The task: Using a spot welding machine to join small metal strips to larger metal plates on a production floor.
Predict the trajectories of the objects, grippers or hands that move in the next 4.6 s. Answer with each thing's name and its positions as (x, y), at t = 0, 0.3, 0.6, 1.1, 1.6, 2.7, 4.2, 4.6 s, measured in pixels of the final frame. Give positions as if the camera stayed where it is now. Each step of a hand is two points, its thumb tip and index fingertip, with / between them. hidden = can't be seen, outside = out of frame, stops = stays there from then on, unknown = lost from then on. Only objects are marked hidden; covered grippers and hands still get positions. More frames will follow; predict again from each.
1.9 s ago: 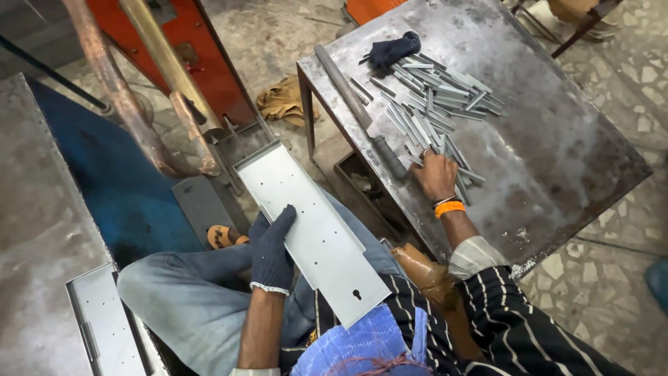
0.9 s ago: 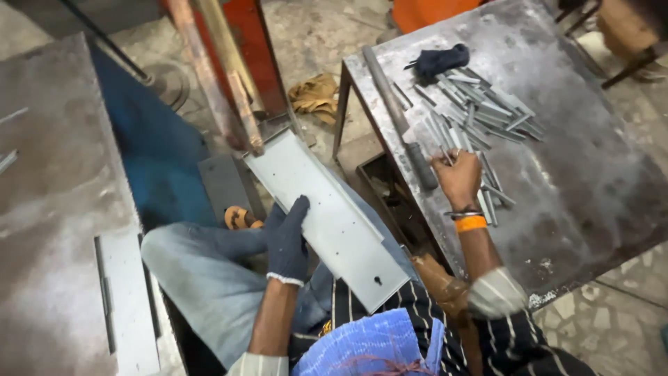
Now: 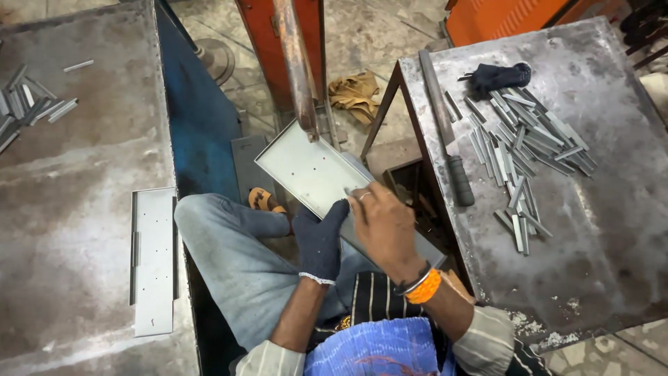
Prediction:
grey metal plate with keyhole: (332, 196) (309, 202) (276, 208) (275, 208) (277, 210) (244, 163) outside outside
flat metal spacer bar: (409, 181) (375, 182) (332, 184) (343, 178) (346, 180) (337, 169) (209, 324) (219, 279)
small metal strip: (352, 194) (327, 199) (319, 173) (325, 150) (331, 155) (322, 147) hidden hidden
left hand: (343, 204)/(338, 194) (321, 210)/(313, 201) (297, 211)/(291, 201) (302, 193)/(284, 171) (296, 190)/(286, 169) (268, 131)/(263, 113) outside (186, 267)/(120, 268)
right hand: (352, 200)/(356, 195) (339, 214)/(330, 197) (330, 192)/(330, 164) (331, 175)/(337, 150) (331, 176)/(353, 188) (327, 173)/(327, 138) (214, 333)/(221, 329) (224, 289)/(226, 286)

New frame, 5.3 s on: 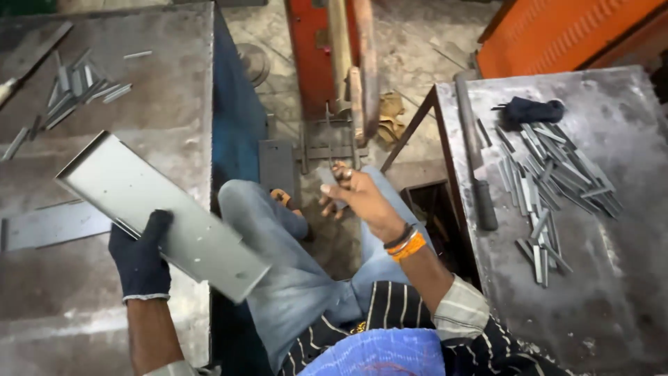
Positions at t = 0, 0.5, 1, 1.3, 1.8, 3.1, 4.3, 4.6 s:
grey metal plate with keyhole: (165, 214) (397, 221) (409, 213) (400, 200) (366, 198) (364, 200) (357, 203) (350, 188)
flat metal spacer bar: (328, 183) (500, 181) (451, 188) (414, 192) hidden (393, 183) (390, 193) (394, 181)
small metal strip: hidden hidden hidden (397, 198) (363, 188) (379, 153) (376, 168) (378, 151)
left hand: (164, 213)/(150, 204) (375, 199)/(371, 189) (381, 194)/(380, 187) (375, 191)/(374, 185) (356, 200)/(350, 190) (347, 183)/(338, 163) (345, 187)/(336, 166) (343, 165)/(336, 140)
right hand: (326, 187)/(324, 190) (482, 179)/(496, 186) (504, 183)/(514, 185) (408, 196)/(421, 183) (372, 194)/(379, 192) (383, 177)/(392, 167) (376, 193)/(387, 183) (380, 173)/(392, 154)

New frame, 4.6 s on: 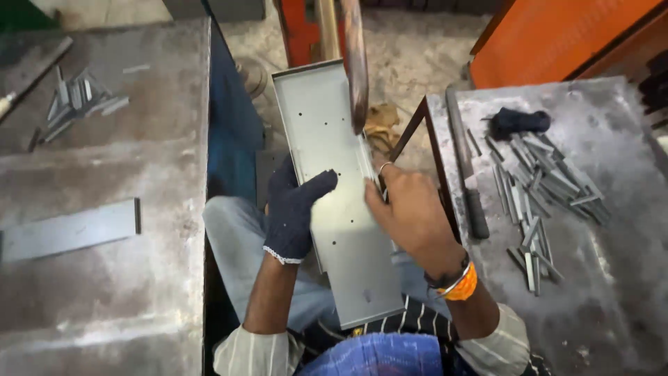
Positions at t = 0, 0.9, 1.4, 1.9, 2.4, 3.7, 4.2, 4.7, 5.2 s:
grey metal plate with keyhole: (336, 196) (330, 180) (264, 217) outside stops
grey metal plate with keyhole: (69, 231) (69, 231) (69, 231) (69, 231) (69, 231) (181, 255) (298, 197) (339, 215) (362, 210)
flat metal spacer bar: (382, 188) hidden hidden (225, 329) (248, 302) (306, 221) (481, 194) (446, 195) (404, 197)
left hand: (331, 173)/(325, 148) (324, 150)/(321, 130) (267, 199)/(263, 182) outside (159, 247)/(121, 242) (199, 255)/(190, 264) (292, 190)/(294, 186) (318, 195)/(329, 194) (355, 224)/(358, 205)
right hand: (368, 181)/(380, 162) (366, 199)/(376, 187) (300, 195)/(325, 205) (238, 334)/(260, 329) (254, 308)/(274, 308) (311, 224)/(309, 224) (475, 203)/(475, 195) (507, 178)/(513, 171) (399, 203)/(403, 193)

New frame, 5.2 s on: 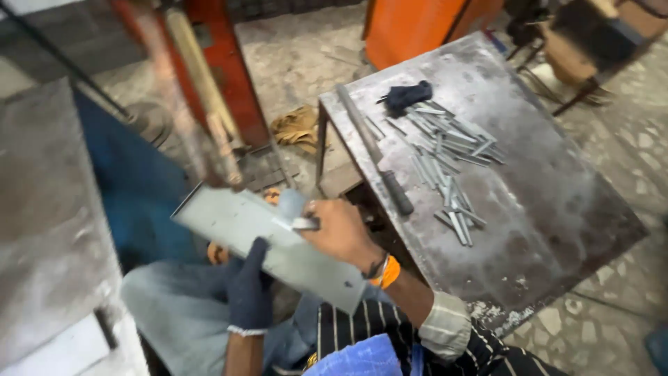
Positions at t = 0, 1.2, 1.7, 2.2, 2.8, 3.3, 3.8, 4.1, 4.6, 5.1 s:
grey metal plate with keyhole: (271, 247) (211, 279) (183, 291) (189, 282) (182, 257) (152, 235) (169, 243) (181, 257) (102, 350) outside
flat metal spacer bar: (305, 222) (268, 237) (271, 219) (269, 220) (272, 223) (271, 221) (270, 220) (239, 268) (184, 355) outside
small metal strip: (286, 221) (249, 222) (249, 198) (254, 204) (246, 195) (249, 194) hidden hidden hidden hidden
left hand: (266, 264)/(265, 243) (241, 263)/(241, 252) (220, 244)/(218, 226) (219, 239)/(219, 223) (209, 213)/(209, 201) (192, 216)/(168, 173) (199, 220)/(178, 179) (211, 231)/(188, 192) (154, 310)/(119, 289) outside
right hand: (301, 230)/(304, 218) (260, 239)/(254, 214) (256, 223)/(262, 201) (251, 226)/(272, 223) (252, 222)/(263, 199) (250, 211)/(265, 206) (260, 219)/(278, 224) (273, 230)/(289, 234) (180, 276)/(208, 267) outside

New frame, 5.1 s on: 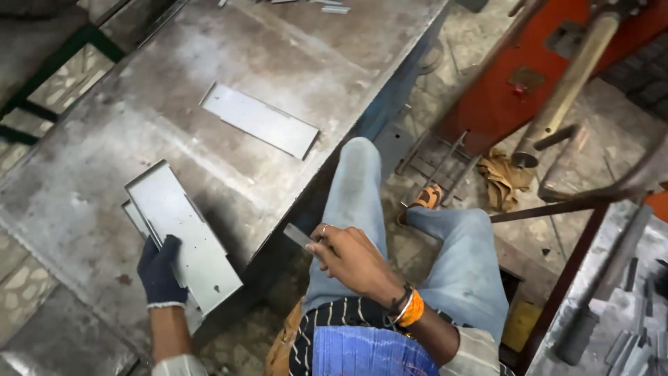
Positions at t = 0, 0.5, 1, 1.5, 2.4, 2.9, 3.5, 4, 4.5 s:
grey metal plate with keyhole: (259, 121) (259, 121) (289, 136) (309, 169) (523, 290) (558, 317) (576, 320) (583, 305) (605, 319)
flat metal spacer bar: (300, 237) (312, 233) (343, 212) (374, 217) (593, 320) (618, 345) (644, 371) (560, 304) (593, 300)
small metal strip: hidden hidden hidden hidden hidden hidden hidden (558, 282) (574, 294)
left hand: (172, 240)/(166, 229) (297, 168)/(282, 152) (321, 160)/(295, 115) (325, 185)/(287, 143) (509, 244)/(507, 236) (531, 268)/(528, 255) (538, 276)/(537, 265) (538, 274)/(536, 272) (550, 291)/(554, 283)
right hand: (310, 245)/(315, 246) (324, 242)/(326, 246) (353, 223)/(349, 223) (377, 208)/(380, 202) (576, 308)/(578, 310) (610, 342)/(620, 358) (619, 345)/(623, 353) (549, 297)/(560, 299) (595, 306)/(600, 308)

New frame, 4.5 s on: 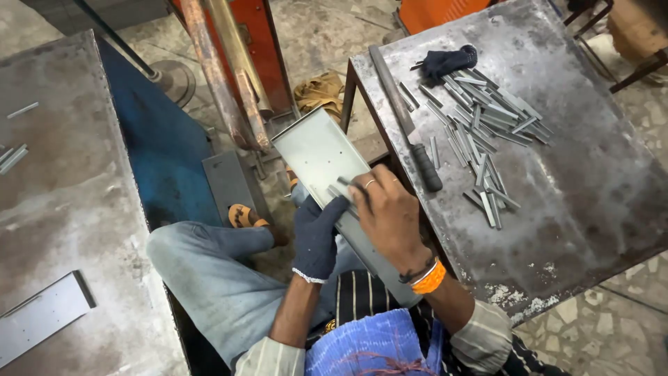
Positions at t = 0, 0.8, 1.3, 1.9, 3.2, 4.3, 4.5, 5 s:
grey metal plate with keyhole: (347, 204) (351, 197) (263, 203) (254, 226) (231, 176) (234, 202) (204, 239) outside
flat metal spacer bar: (350, 185) (388, 179) (307, 182) (291, 187) (290, 181) hidden hidden outside
small metal strip: (338, 194) (374, 157) (290, 161) (275, 169) (271, 155) hidden hidden hidden
left hand: (338, 200)/(340, 188) (341, 195)/(342, 180) (261, 205)/(242, 185) (240, 208)/(235, 192) (213, 157)/(212, 140) (215, 184)/(218, 168) (186, 227)/(170, 204) outside
right hand: (353, 188)/(359, 184) (380, 183)/(383, 153) (298, 185)/(295, 159) (277, 190)/(300, 192) (276, 183)/(282, 162) (268, 209)/(276, 181) (225, 211)/(254, 206) outside/(188, 363)

